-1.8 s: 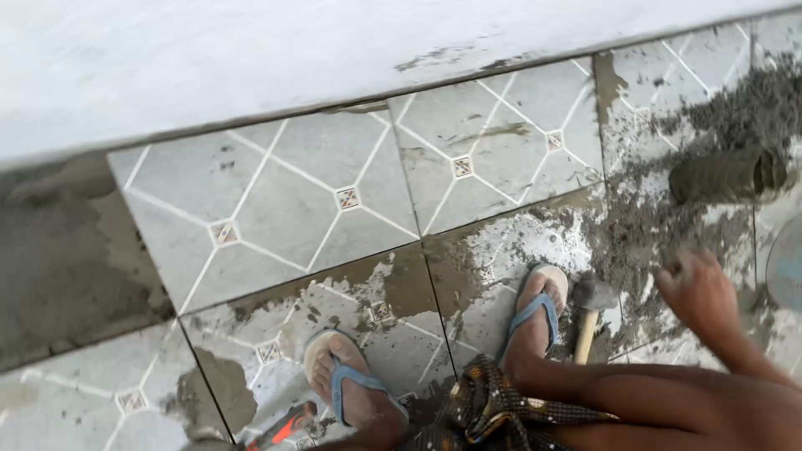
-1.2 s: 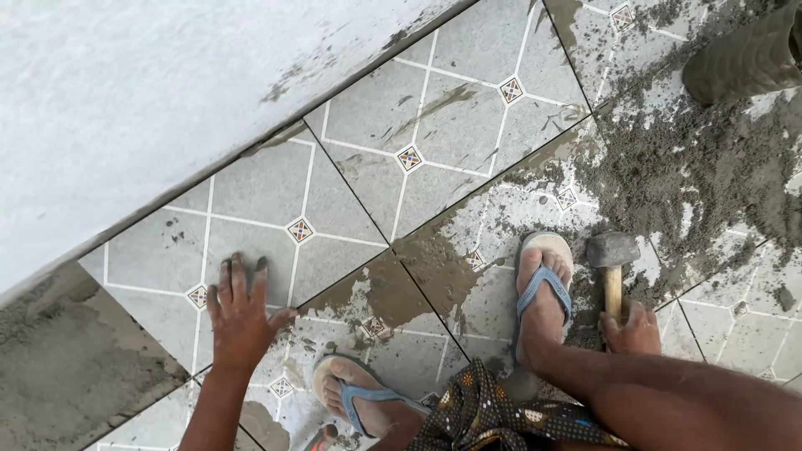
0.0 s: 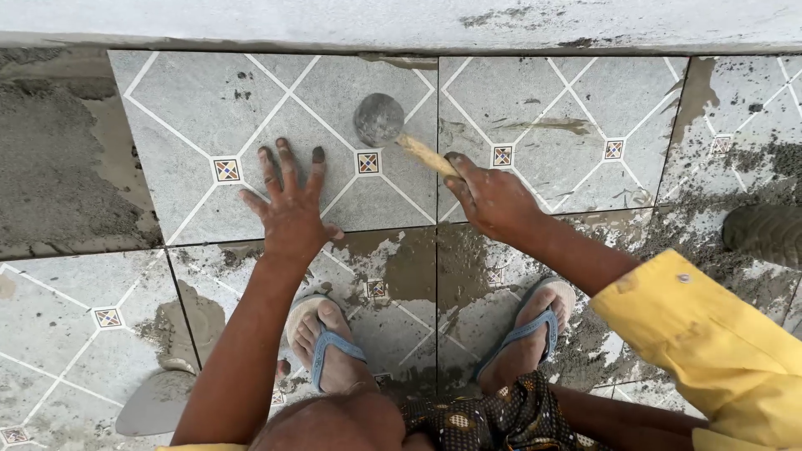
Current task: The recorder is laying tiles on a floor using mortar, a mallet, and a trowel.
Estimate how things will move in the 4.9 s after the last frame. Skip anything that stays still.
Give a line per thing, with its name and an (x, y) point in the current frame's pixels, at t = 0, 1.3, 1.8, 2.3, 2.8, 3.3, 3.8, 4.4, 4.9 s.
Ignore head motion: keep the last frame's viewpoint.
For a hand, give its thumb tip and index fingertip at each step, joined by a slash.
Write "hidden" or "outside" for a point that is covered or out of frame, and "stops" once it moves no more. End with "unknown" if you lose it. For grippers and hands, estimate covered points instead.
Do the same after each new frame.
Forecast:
rubber mallet with wooden handle: (405, 142) (393, 162) (409, 160) (343, 153) (343, 168) (382, 121) (405, 116) (407, 102) (408, 112)
left hand: (343, 238)/(321, 150) (362, 244)/(318, 158) (323, 275)/(262, 235) (320, 285)/(275, 256) (310, 286)/(272, 258) (388, 235)/(357, 172) (395, 231)/(363, 162) (419, 222)/(413, 166) (407, 195)/(423, 163)
right hand: (450, 189)/(454, 161) (433, 196)/(443, 171) (442, 200)/(452, 185) (380, 191)/(399, 170) (377, 202)/(386, 176) (431, 170)/(438, 140) (455, 166)/(460, 145) (450, 148)/(460, 127) (447, 145)/(459, 132)

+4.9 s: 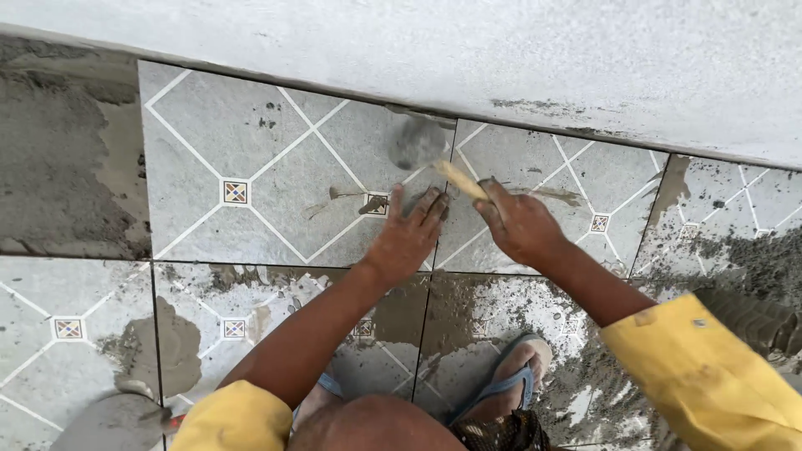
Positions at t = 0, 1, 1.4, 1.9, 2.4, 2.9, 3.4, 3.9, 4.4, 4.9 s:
rubber mallet with wooden handle: (440, 165) (428, 158) (435, 171) (345, 150) (344, 123) (333, 106) (334, 128) (354, 153) (430, 146) (430, 168)
left hand: (424, 236)/(441, 211) (430, 277)/(437, 245) (408, 301)/(392, 250) (331, 280)/(299, 242) (322, 269)/(288, 233) (319, 267)/(291, 236) (314, 265)/(284, 231) (314, 268)/(281, 228) (421, 306)/(420, 254) (440, 316)/(437, 268)
right hand: (476, 201)/(481, 192) (466, 193)/(474, 171) (465, 208)/(475, 193) (385, 181)/(397, 173) (378, 169)/(400, 149) (367, 147)/(384, 143) (364, 158)/(381, 140) (390, 196)/(405, 173) (469, 200)/(477, 181) (472, 213)/(477, 195)

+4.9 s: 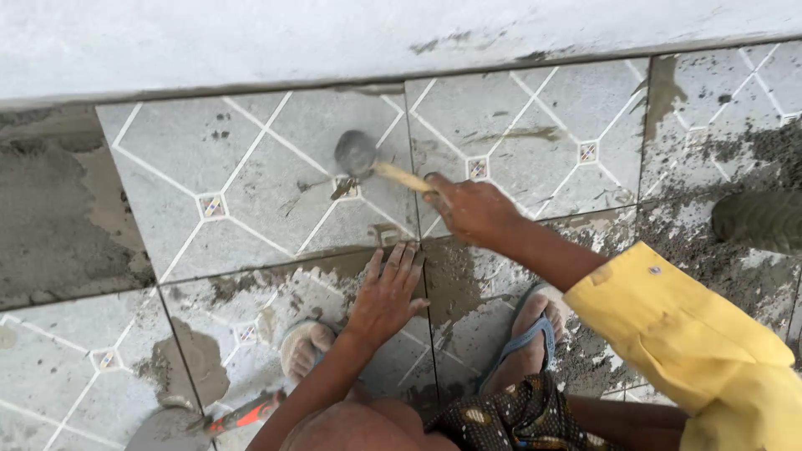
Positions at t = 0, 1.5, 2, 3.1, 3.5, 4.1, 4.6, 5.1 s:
rubber mallet with wooden handle: (380, 168) (413, 173) (410, 175) (417, 179) (428, 179) (425, 175) (405, 194) (370, 199)
left hand: (430, 304)/(418, 258) (427, 235)/(362, 190) (428, 232)/(350, 204) (416, 290)/(388, 253) (438, 298)/(419, 253) (452, 301)/(436, 256) (410, 300)/(384, 263) (306, 296)/(254, 268)
right hand: (429, 202)/(435, 181) (461, 203)/(459, 181) (463, 203)/(458, 180) (471, 210)/(455, 176) (480, 208)/(466, 178) (477, 200)/(461, 173) (467, 228)/(453, 202) (423, 235)/(423, 213)

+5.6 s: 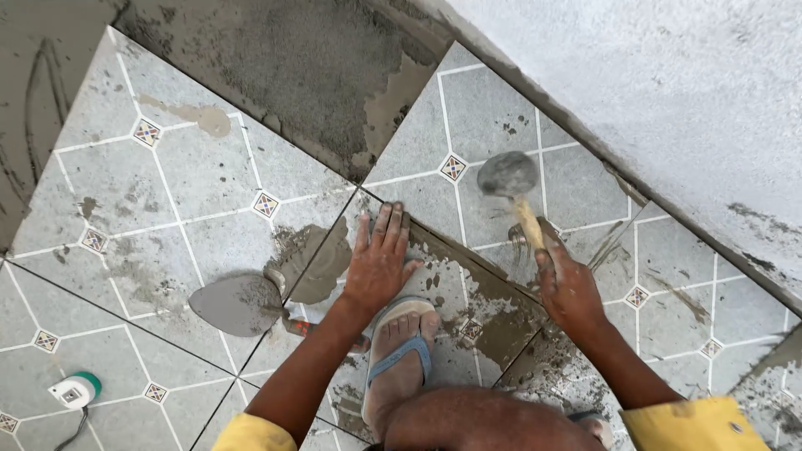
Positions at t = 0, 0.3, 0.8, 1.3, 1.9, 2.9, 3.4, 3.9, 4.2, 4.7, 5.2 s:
rubber mallet with wooden handle: (520, 204) (518, 182) (518, 136) (528, 168) (535, 209) (557, 249) (546, 254) (533, 254) (536, 254) (510, 228) (482, 222)
left hand: (421, 263)/(403, 218) (417, 261)/(401, 219) (416, 259)/(400, 218) (416, 257)/(401, 216) (452, 322)/(454, 273) (517, 373)/(528, 330) (515, 371)/(529, 330) (507, 369)/(519, 327) (487, 336)/(492, 283) (420, 281)/(402, 227) (405, 263)/(386, 215)
right hand: (536, 259)/(541, 244) (535, 228)/(541, 210) (530, 186)/(540, 169) (535, 226)/(542, 201) (552, 266)/(561, 237) (574, 317)/(581, 294) (569, 316)/(576, 293) (556, 317)/(562, 297) (554, 326)/(554, 302) (532, 295)/(537, 268) (507, 283)/(509, 248)

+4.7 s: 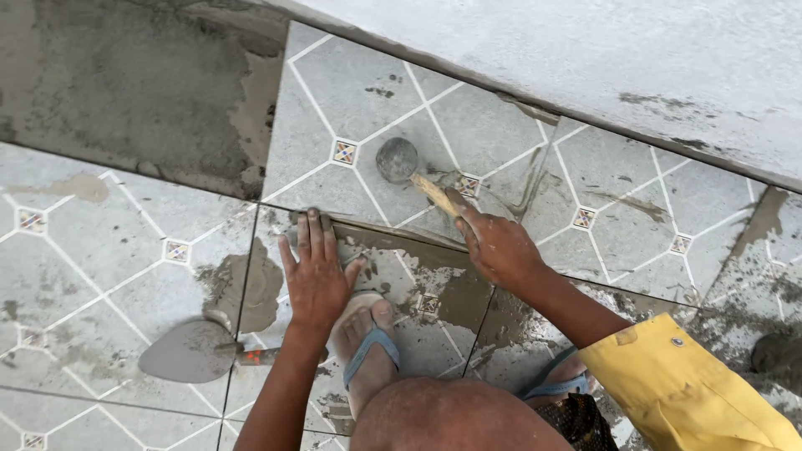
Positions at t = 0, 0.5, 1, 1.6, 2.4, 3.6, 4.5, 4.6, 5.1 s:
rubber mallet with wooden handle: (417, 179) (384, 185) (435, 289) (447, 294) (599, 287) (634, 274) (547, 207) (552, 207) (647, 267)
left hand: (363, 263)/(323, 220) (344, 252)/(307, 216) (356, 280)/(362, 244) (358, 282)/(360, 241) (405, 272)/(417, 232) (501, 285)/(503, 246) (513, 236)/(482, 168) (512, 235)/(481, 167) (540, 285)/(551, 243)
right hand: (463, 232)/(459, 205) (429, 232)/(423, 198) (501, 324)/(481, 298) (503, 312)/(475, 280) (643, 333)/(629, 321) (649, 315)/(643, 292) (584, 263)/(577, 233) (585, 264)/(581, 240) (655, 314)/(664, 289)

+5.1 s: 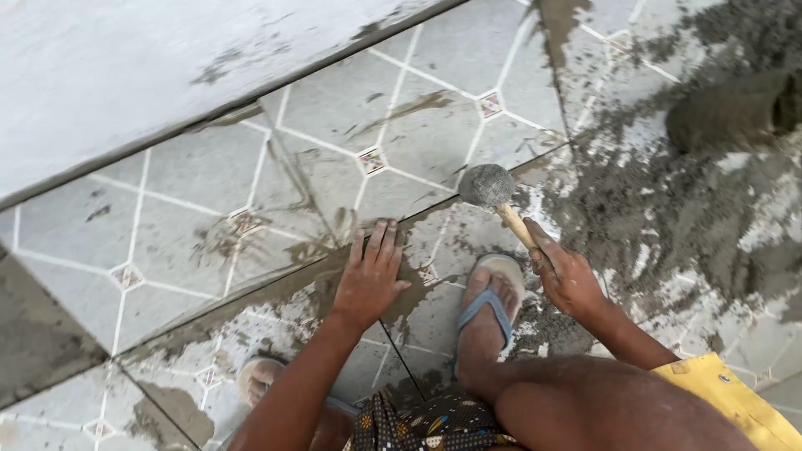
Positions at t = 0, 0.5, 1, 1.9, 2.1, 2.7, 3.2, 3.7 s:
rubber mallet with wooden handle: (503, 209) (529, 253) (605, 226) (479, 128) (496, 135) (546, 160) (584, 160) (622, 139)
left hand: (411, 288)/(399, 240) (484, 255)/(477, 208) (545, 217)/(554, 170) (467, 179)/(409, 110) (467, 183)/(409, 115) (490, 175)/(467, 116) (518, 87)/(502, 24) (559, 196)/(555, 147)
right hand: (533, 258)/(530, 224) (546, 295)/(543, 271) (613, 270)/(613, 251) (515, 183)/(511, 159) (531, 189)/(527, 171) (561, 208)/(559, 181) (605, 204)/(608, 172) (635, 189)/(634, 164)

